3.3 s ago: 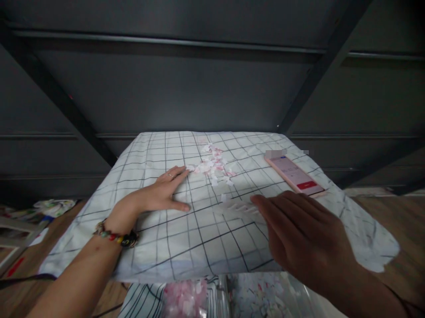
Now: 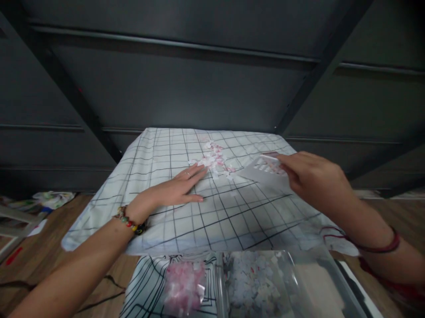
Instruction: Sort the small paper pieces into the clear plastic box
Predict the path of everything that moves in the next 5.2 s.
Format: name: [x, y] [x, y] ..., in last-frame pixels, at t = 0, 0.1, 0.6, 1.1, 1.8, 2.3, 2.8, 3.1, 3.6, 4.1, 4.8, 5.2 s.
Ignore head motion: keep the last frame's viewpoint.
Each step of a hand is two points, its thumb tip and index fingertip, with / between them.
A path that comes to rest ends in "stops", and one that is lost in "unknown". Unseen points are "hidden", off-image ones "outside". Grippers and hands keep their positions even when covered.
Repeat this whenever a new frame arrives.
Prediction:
white slotted plastic scraper: [266, 172] [259, 172] [259, 173] [254, 167] [253, 164] [252, 161] [253, 161] [251, 162] [251, 162] [247, 162] [260, 170] [260, 175]
left hand: [203, 201]/[207, 172] [203, 201]/[207, 173] [203, 211]/[209, 182] [202, 210]/[210, 183] [201, 207]/[211, 181] stops
right hand: [287, 166]/[271, 162] [280, 165]/[265, 162] [279, 164]/[267, 167] [276, 162]/[262, 165] [270, 158]/[260, 160] [272, 158]/[258, 159] [274, 157]/[260, 160] [271, 158]/[257, 160] [272, 158]/[259, 162] [271, 159]/[255, 163] [283, 163]/[267, 165] [278, 166]/[267, 167]

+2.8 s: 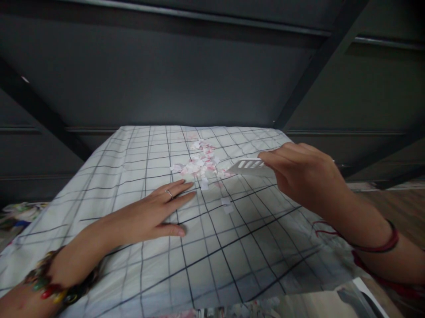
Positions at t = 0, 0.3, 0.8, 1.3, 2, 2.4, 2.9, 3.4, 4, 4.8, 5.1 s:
white slotted plastic scraper: [251, 168] [250, 170] [249, 170] [244, 170] [262, 182] [263, 191] [246, 188] [226, 178] [232, 191] [229, 176] [229, 174]
right hand: [280, 162]/[261, 165] [277, 164]/[257, 166] [279, 165]/[259, 169] [277, 167]/[255, 171] [295, 172]/[273, 176] [289, 179]/[272, 179] [282, 183]/[260, 186] [255, 174]/[239, 177] [275, 185]/[249, 193] [257, 169]/[243, 175] [256, 167]/[240, 171]

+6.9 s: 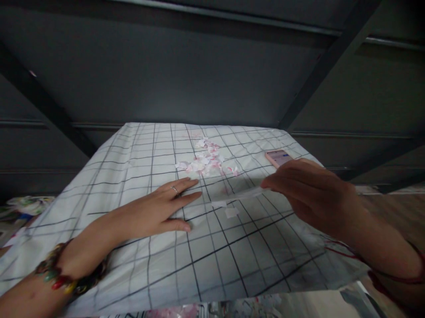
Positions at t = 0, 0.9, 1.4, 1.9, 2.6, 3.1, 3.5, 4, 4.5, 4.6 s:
white slotted plastic scraper: [247, 194] [298, 249] [279, 197] [269, 168] [260, 178] [266, 172] [284, 180] [287, 191] [286, 205] [287, 203]
white paper piece: hidden hidden hidden hidden hidden [236, 176] [243, 191] [245, 194] [241, 212] [241, 211]
left hand: [189, 228]/[200, 198] [200, 273]/[224, 239] [205, 255]/[222, 230] [200, 235]/[214, 207] [200, 236]/[216, 209] [198, 234]/[214, 208] stops
right hand: [282, 182]/[264, 191] [354, 237]/[322, 248] unknown

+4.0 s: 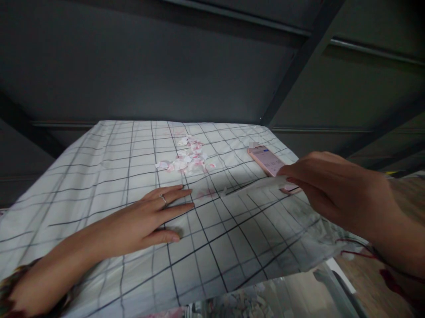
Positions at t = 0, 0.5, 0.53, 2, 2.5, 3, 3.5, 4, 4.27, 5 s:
white slotted plastic scraper: [262, 185] [260, 199] [261, 197] [242, 216] [255, 192] [269, 182] [263, 195] [335, 316] [306, 224] [229, 160]
white paper piece: [224, 192] [219, 210] [219, 209] [206, 230] [211, 211] hidden hidden hidden hidden hidden
left hand: [180, 235]/[195, 210] [179, 237]/[194, 211] [179, 236]/[194, 211] [195, 269]/[211, 234] [194, 253]/[196, 220] [189, 210]/[179, 178] [179, 223]/[175, 187] [187, 270]/[198, 213] [183, 247]/[184, 196] [177, 225]/[177, 196]
right hand: [300, 175]/[276, 178] [302, 187]/[280, 192] [302, 187]/[280, 190] [284, 198]/[256, 210] [297, 185]/[268, 195] [302, 176]/[281, 177] [303, 192]/[279, 196] [414, 315]/[364, 311] [354, 217]/[322, 216] [250, 151]/[234, 153]

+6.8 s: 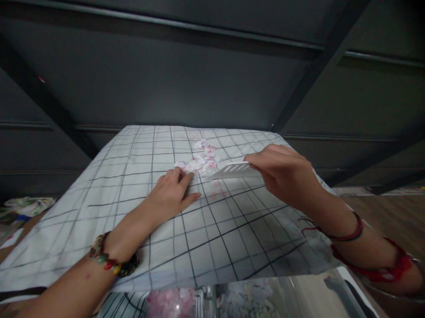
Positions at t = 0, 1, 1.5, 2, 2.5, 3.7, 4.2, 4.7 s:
white slotted plastic scraper: [234, 170] [250, 193] outside [249, 194] outside outside outside [252, 212]
pink paper piece: [216, 192] [216, 192] [168, 293] hidden hidden hidden hidden hidden
left hand: [195, 193]/[193, 179] [186, 236]/[183, 189] [133, 277]/[138, 211] [174, 227]/[167, 192] [154, 232]/[150, 195] [165, 233]/[161, 197] [162, 236]/[159, 198] [184, 228]/[178, 191]
right hand: [258, 163]/[244, 169] [273, 190]/[259, 188] [228, 309]/[190, 307] [281, 187]/[259, 188] outside outside outside [273, 185]/[260, 187]

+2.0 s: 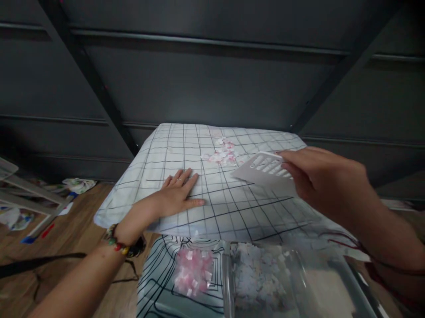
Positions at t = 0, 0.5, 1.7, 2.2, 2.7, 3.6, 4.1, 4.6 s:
white slotted plastic scraper: [266, 171] [212, 232] [203, 250] [201, 253] [267, 184] [277, 152] [269, 157] [262, 158]
left hand: [202, 199]/[195, 175] [186, 202]/[181, 176] [194, 204]/[189, 178] [192, 205]/[188, 180] [208, 202]/[203, 175] [231, 185]/[222, 163] [228, 186]/[218, 163] [228, 186]/[217, 163]
right hand: [290, 165]/[274, 167] [255, 234]/[228, 238] [234, 256]/[218, 260] [241, 254]/[216, 256] [284, 162]/[274, 167] [293, 146]/[284, 146] [283, 149]/[278, 153] [279, 149]/[271, 156]

